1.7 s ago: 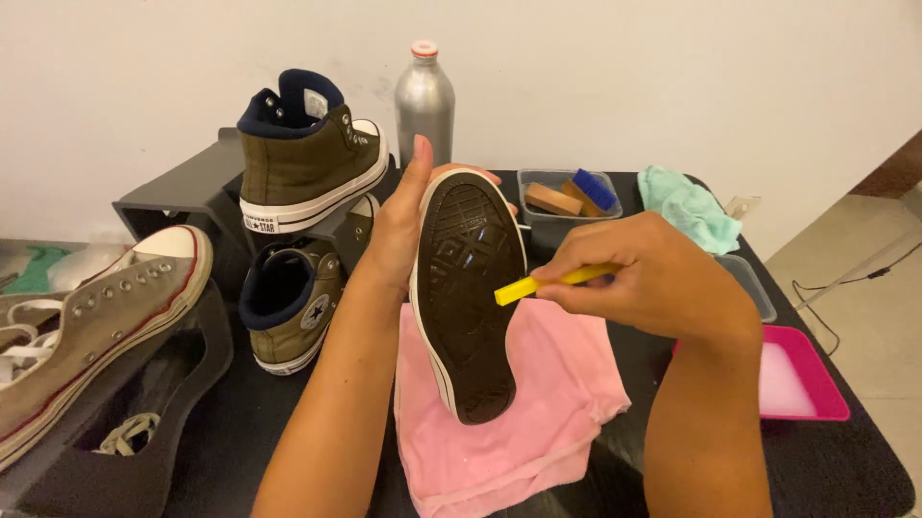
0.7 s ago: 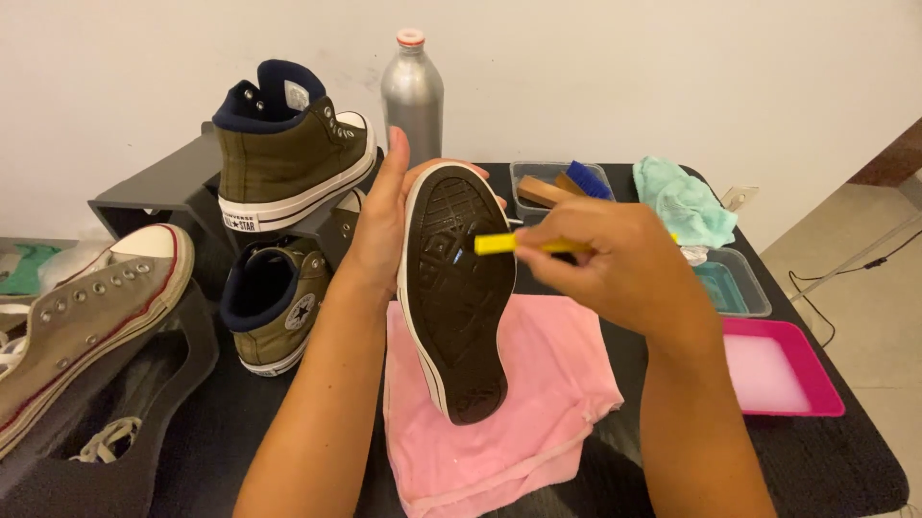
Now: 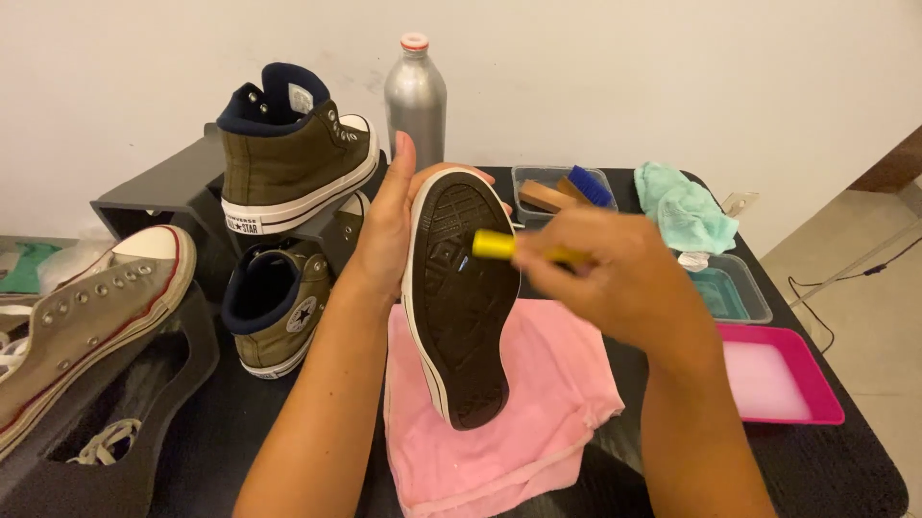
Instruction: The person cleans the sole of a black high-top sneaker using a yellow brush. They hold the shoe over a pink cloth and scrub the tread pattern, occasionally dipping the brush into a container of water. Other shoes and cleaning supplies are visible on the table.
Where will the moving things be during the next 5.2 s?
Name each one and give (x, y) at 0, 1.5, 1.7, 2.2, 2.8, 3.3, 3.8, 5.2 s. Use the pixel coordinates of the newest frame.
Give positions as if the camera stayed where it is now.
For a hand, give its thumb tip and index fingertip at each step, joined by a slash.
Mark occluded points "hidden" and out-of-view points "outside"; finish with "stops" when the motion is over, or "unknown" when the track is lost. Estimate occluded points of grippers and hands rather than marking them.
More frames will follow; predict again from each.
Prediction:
sneaker with dark sole and white rim: (460, 294) (459, 292) (469, 294) (468, 295) (469, 297) (466, 293) (487, 286) (487, 291)
yellow brush: (562, 255) (555, 288) (557, 253) (557, 288) (572, 245) (592, 260) (710, 279) (719, 279)
left hand: (402, 134)/(490, 186) (402, 135)/(488, 187) (415, 138)/(503, 190) (415, 138)/(503, 190) (418, 138)/(503, 190) (411, 139)/(497, 185) (437, 148)/(520, 199) (436, 145)/(522, 197)
right hand: (522, 253)/(532, 272) (515, 309)/(504, 296) (526, 255)/(521, 247) (516, 302)/(505, 297) (543, 248)/(542, 252) (588, 276)/(553, 258) (730, 282)/(720, 268) (741, 284)/(725, 280)

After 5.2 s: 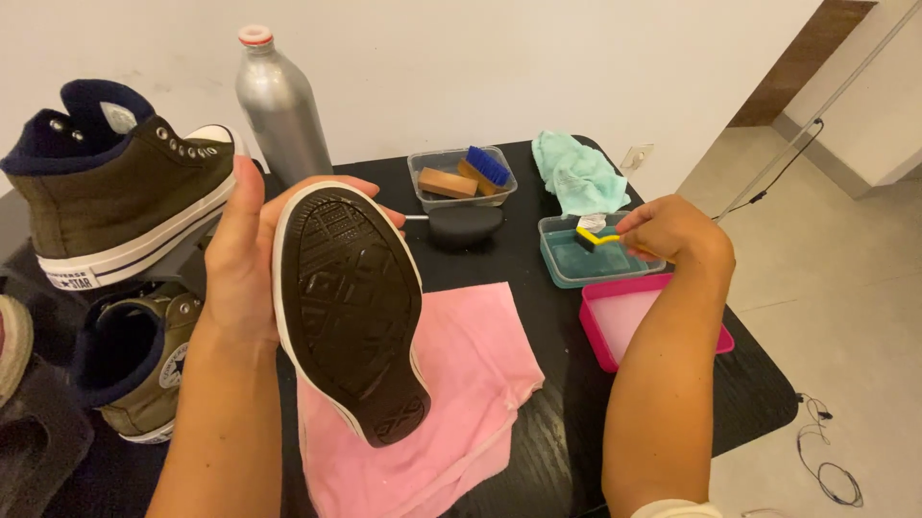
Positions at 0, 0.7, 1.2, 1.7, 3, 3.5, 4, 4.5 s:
sneaker with dark sole and white rim: (350, 309) (335, 341) (351, 437) (367, 446) (363, 440) (364, 443) (365, 440) (356, 445)
yellow brush: (612, 237) (589, 215) (422, 294) (413, 375) (395, 378) (408, 344) (401, 383) (408, 351)
left hand: (244, 160)/(374, 199) (233, 244)/(364, 248) (290, 307)/(350, 325) (313, 318)/(317, 363) (308, 369)/(300, 407) (313, 370)/(307, 410) (310, 368)/(300, 407) (309, 373)/(332, 355)
right hand: (631, 238)/(618, 237) (603, 223)/(596, 216) (438, 301)/(412, 293) (397, 390)/(385, 394) (373, 389)/(369, 392) (393, 352)/(383, 357) (381, 392)/(366, 393) (397, 352)/(378, 356)

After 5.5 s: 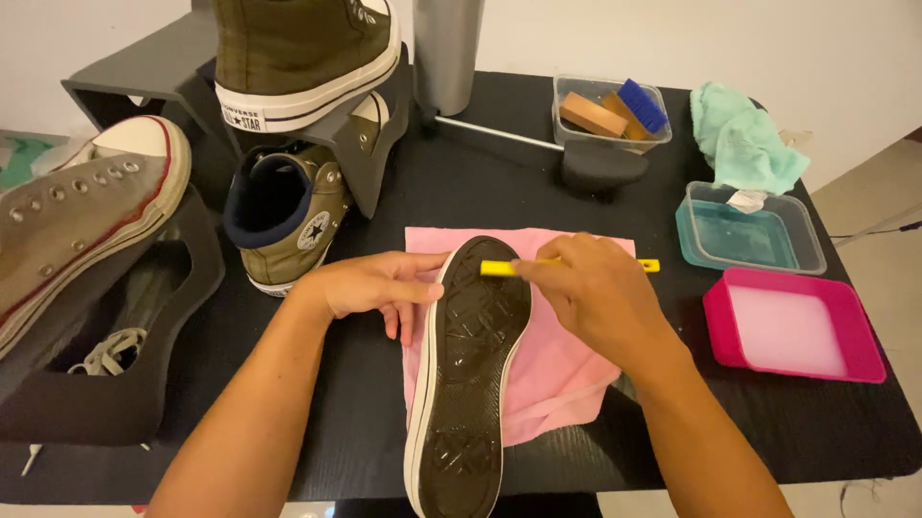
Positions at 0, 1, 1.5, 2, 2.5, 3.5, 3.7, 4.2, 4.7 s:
yellow brush: (559, 266) (530, 308) (546, 282) (530, 311) (527, 297) (545, 249) (539, 260) (546, 247) (540, 273)
right hand: (541, 274)/(518, 274) (498, 323)/(493, 328) (514, 290)/(508, 289) (499, 321)/(488, 325) (501, 299)/(493, 294) (523, 256)/(510, 247) (514, 266)/(504, 259) (517, 243)/(505, 239) (519, 276)/(499, 269)

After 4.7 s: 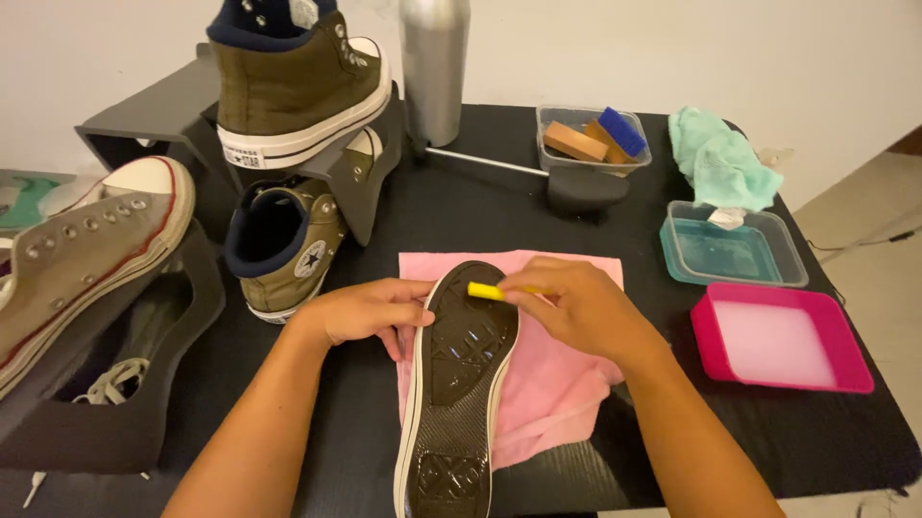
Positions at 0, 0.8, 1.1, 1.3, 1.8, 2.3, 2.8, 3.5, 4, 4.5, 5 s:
yellow brush: (529, 292) (537, 309) (549, 278) (547, 278) (537, 301) (517, 334) (510, 342) (520, 334) (499, 349) (490, 347) (482, 342)
left hand: (433, 319)/(458, 296) (429, 318)/(460, 297) (432, 306)/(459, 284) (428, 287)/(455, 267) (429, 288)/(454, 260) stops
right hand: (509, 296)/(490, 289) (524, 320)/(503, 315) (534, 286)/(516, 273) (531, 284)/(514, 273) (524, 309)/(503, 299) (506, 343)/(478, 336) (492, 349)/(470, 340) (506, 346)/(486, 339) (477, 363)/(465, 360) (468, 368)/(463, 369) (466, 355)/(455, 358)

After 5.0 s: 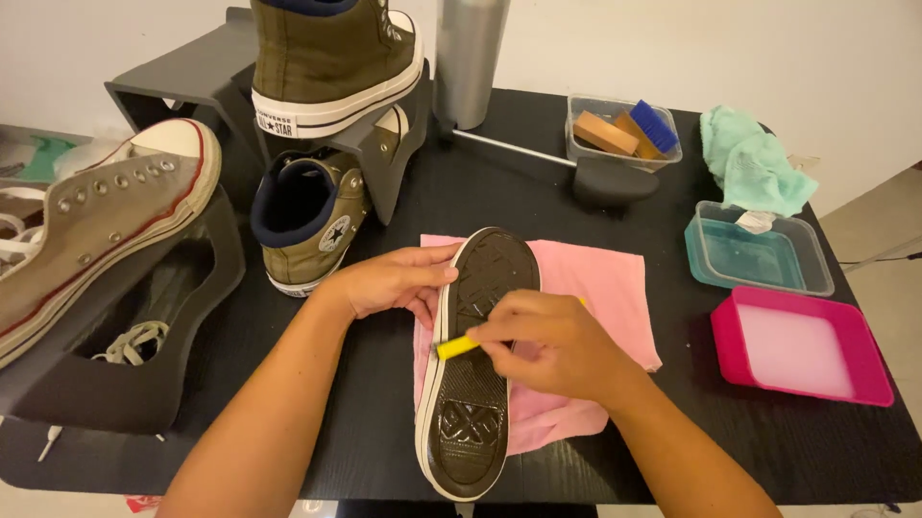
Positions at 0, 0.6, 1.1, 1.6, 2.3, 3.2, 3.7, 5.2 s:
yellow brush: (504, 328) (556, 307) (534, 311) (511, 327) (552, 303) (544, 270) (546, 261) (566, 253)
left hand: (456, 272)/(473, 245) (456, 273)/(473, 244) (456, 271)/(474, 245) (455, 273)/(474, 245) (453, 272)/(474, 246) (447, 310)/(486, 240) stops
right hand: (487, 340)/(476, 342) (533, 319)/(510, 317) (517, 318)/(492, 309) (496, 336)/(469, 328) (514, 314)/(508, 311) (511, 289)/(496, 272) (508, 268)/(508, 266) (546, 249)/(527, 239)

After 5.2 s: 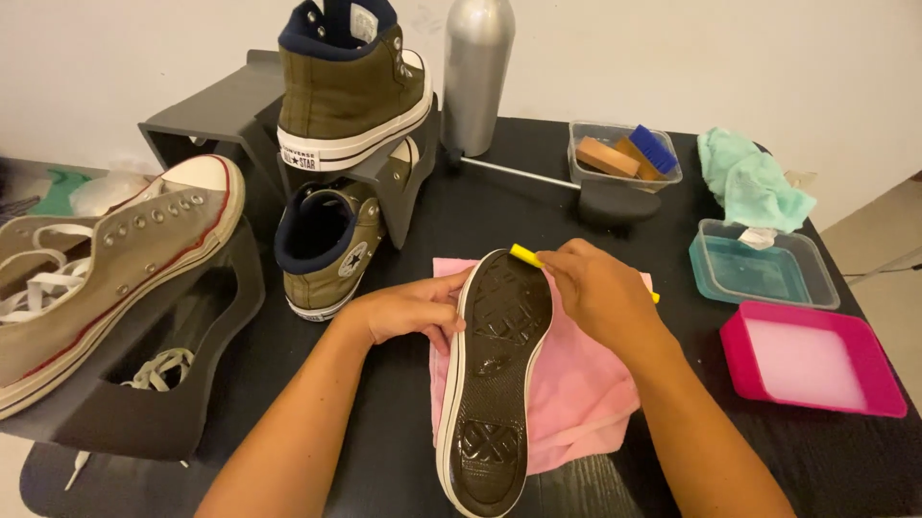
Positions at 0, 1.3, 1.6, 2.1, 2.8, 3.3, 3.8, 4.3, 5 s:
yellow brush: (576, 275) (566, 325) (582, 313) (580, 318) (550, 369) (551, 359) (552, 354) (546, 357) (534, 374)
right hand: (557, 272)/(538, 262) (528, 332)/(541, 326) (551, 310)/(560, 313) (549, 317)/(563, 322) (515, 378)/(531, 375) (513, 367)/(545, 356) (513, 357)/(545, 351) (509, 359)/(542, 356) (492, 379)/(530, 380)

